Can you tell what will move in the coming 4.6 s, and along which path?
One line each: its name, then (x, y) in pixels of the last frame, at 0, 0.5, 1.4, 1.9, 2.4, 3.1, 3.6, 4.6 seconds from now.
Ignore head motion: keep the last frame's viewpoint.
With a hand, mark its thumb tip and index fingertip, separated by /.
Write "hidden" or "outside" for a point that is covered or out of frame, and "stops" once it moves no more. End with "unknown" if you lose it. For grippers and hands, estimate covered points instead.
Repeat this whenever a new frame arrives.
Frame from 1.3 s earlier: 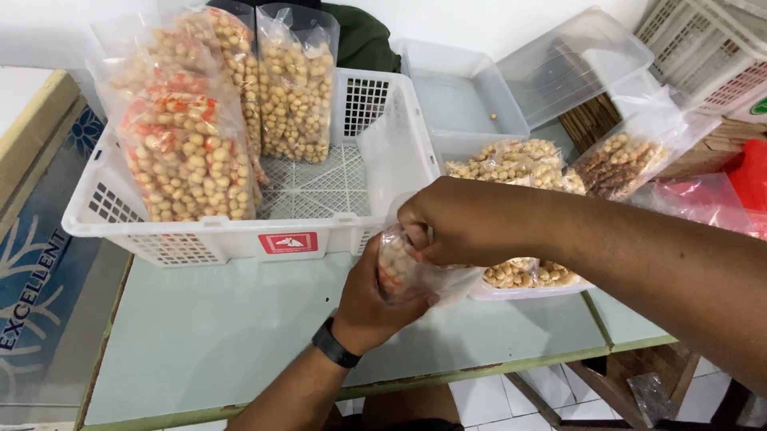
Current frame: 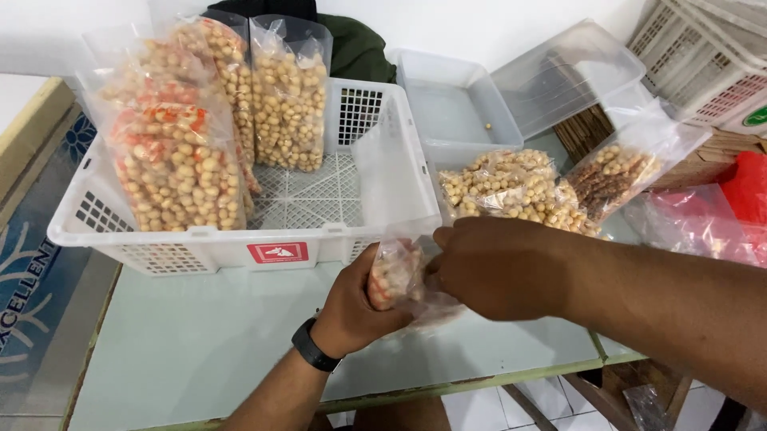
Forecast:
open clear plastic bag of snack packets: (407, 279) (418, 293) (417, 304) (418, 305) (389, 316) (394, 318) (408, 309) (403, 303)
small packet of round snacks: hidden hidden hidden hidden (578, 221) (548, 228) (602, 221) (408, 296)
small packet of round snacks: (413, 266) (424, 282) (416, 295) (411, 303) (390, 314) (393, 318) (406, 307) hidden
left hand: (418, 310)/(409, 246) (422, 325)/(432, 260) (432, 340)/(427, 266) (417, 338)/(405, 264) (390, 285)/(398, 297) (393, 294)/(411, 307) (405, 329)/(401, 271) (400, 335)/(403, 257)
right hand: (470, 281)/(489, 288) (467, 317)/(486, 320) (460, 334)/(470, 326) (606, 201)/(592, 187) (565, 226)/(565, 223) (551, 238)/(558, 226) (624, 223)/(626, 223) (453, 275)/(451, 293)

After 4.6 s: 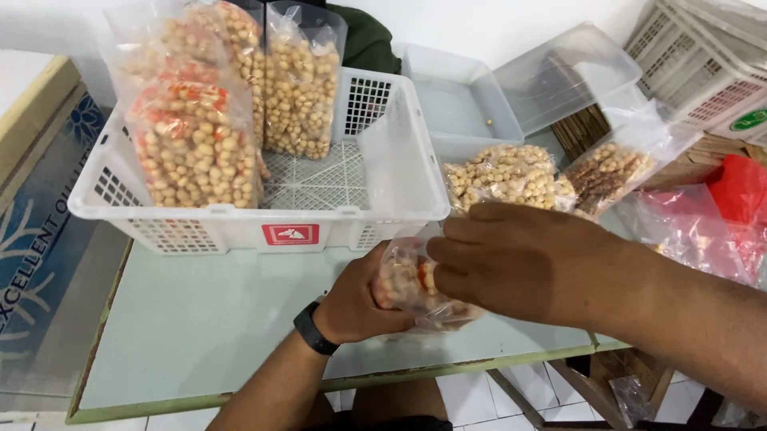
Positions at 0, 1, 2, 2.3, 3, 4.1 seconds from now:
open clear plastic bag of snack packets: (419, 285) (427, 291) (419, 292) (417, 280) (394, 267) (399, 278)
small packet of round snacks: (428, 277) hidden (454, 270) (448, 277) (397, 254) (401, 271)
left hand: (416, 316)/(420, 242) (425, 302)/(423, 237) (427, 325)/(421, 265) (421, 318)/(411, 259) (387, 330)/(376, 280) (391, 330)/(382, 276)
right hand: (472, 258)/(471, 274) (455, 279)/(472, 288) (475, 309)/(503, 320) (457, 306)/(464, 314) (463, 285)/(463, 275) (528, 234)/(531, 208)

